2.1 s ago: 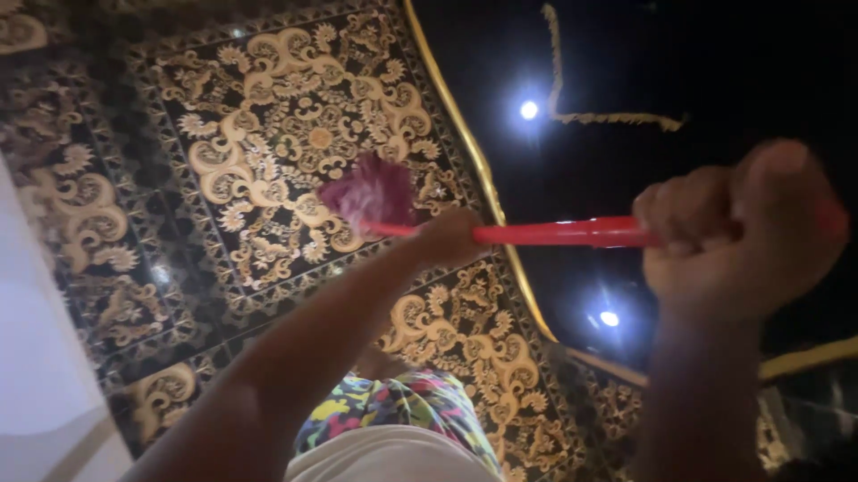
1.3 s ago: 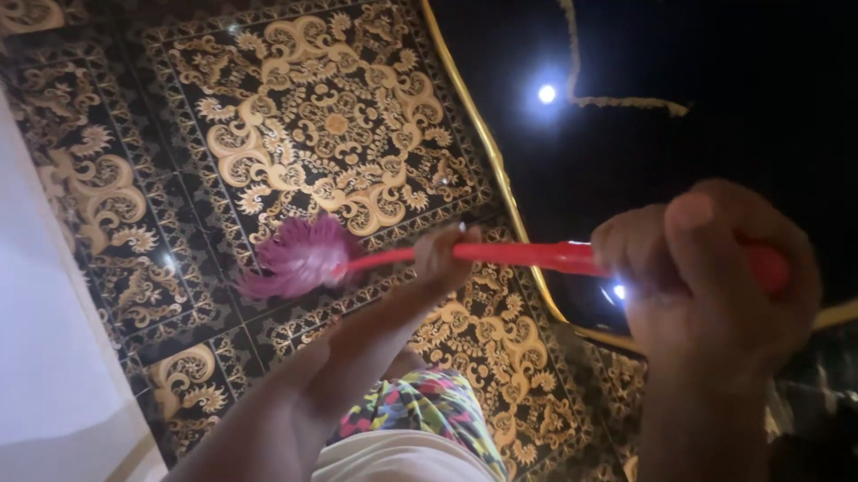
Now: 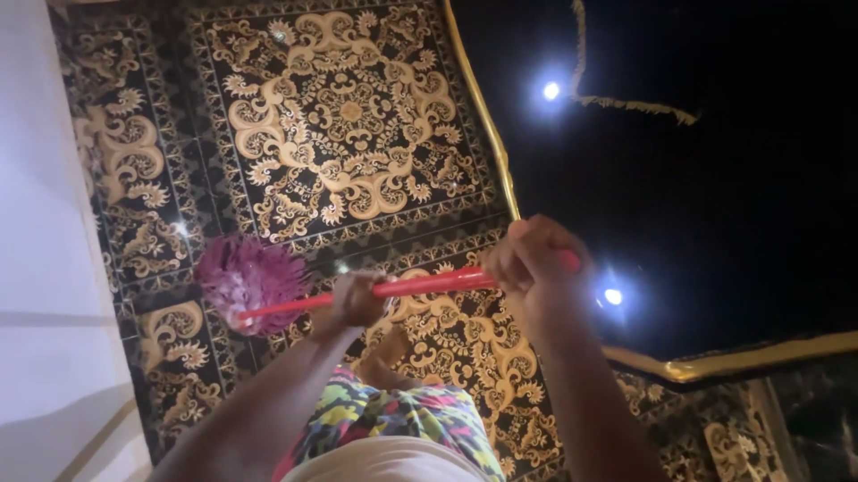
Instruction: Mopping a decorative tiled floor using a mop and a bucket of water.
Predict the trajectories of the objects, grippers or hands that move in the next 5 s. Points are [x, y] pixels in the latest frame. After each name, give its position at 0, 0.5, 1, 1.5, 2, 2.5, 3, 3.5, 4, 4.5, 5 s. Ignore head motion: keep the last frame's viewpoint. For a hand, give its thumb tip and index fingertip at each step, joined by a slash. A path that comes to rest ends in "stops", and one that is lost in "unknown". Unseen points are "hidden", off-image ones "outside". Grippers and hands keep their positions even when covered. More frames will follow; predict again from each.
red-handled mop with pink head: [391, 288] [463, 251] [500, 259] [389, 308] [440, 298] [501, 304] [489, 331] [497, 327] [442, 326] [374, 329] [467, 307]
left hand: [397, 280]/[391, 288] [475, 236]/[466, 251] [492, 268]/[490, 267] [396, 310]/[389, 312] [454, 265]/[447, 285] [498, 307]/[493, 308] [493, 326]/[489, 328] [506, 329]/[503, 332] [444, 331]/[438, 333] [374, 319]/[375, 322] [481, 290]/[472, 292]
right hand: [522, 229]/[534, 263] [507, 274]/[517, 305] [809, 234]/[757, 292] [560, 259]/[563, 302] [542, 361]/[560, 386] [803, 332]/[765, 379] [718, 407]/[702, 458] [569, 442]/[587, 470] [729, 377]/[715, 404] [512, 336]/[526, 361] [533, 399]/[574, 416]

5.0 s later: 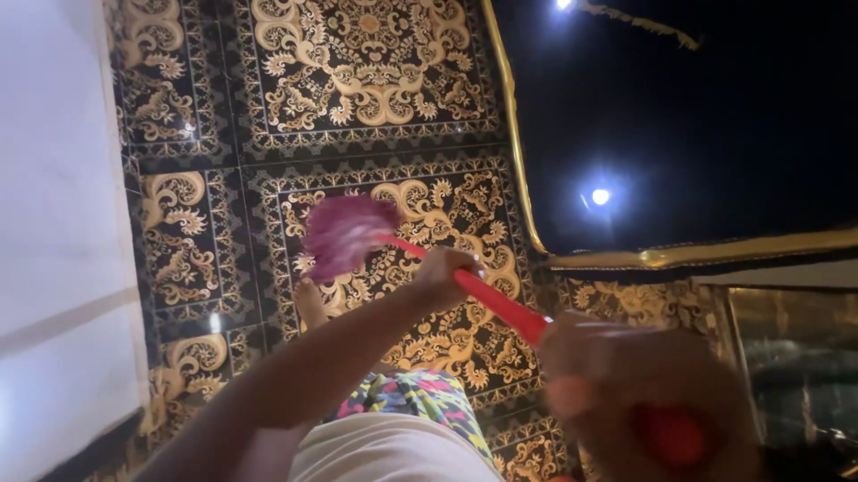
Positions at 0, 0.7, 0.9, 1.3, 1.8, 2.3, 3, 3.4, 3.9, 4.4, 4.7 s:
red-handled mop with pink head: [469, 283] [449, 208] [448, 167] [547, 131] [498, 150] [470, 71] [474, 113] [534, 286] outside outside outside
left hand: [481, 277]/[473, 278] [475, 216]/[468, 220] [476, 172]/[473, 178] [584, 145]/[558, 76] [393, 186]/[382, 181] [304, 258]/[305, 266] [381, 171]/[384, 190] [428, 297]/[429, 320] outside outside outside
right hand: [536, 350]/[574, 370] [450, 267]/[478, 186] [422, 253]/[449, 207] [489, 168]/[490, 161] [532, 90]/[525, 123] [481, 5]/[481, 44] [499, 46]/[490, 78] [560, 278]/[546, 303] outside outside outside

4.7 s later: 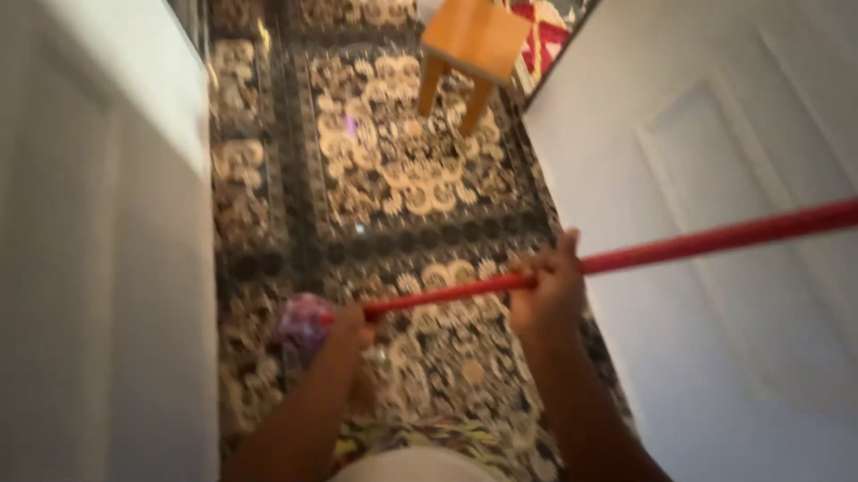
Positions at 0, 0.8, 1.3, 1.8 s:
red-handled mop with pink head: [512, 281] [453, 106] outside outside
left hand: [387, 302]/[388, 305] [344, 99]/[342, 102] outside outside
right hand: [578, 240]/[556, 271] [499, 75]/[484, 83] outside outside

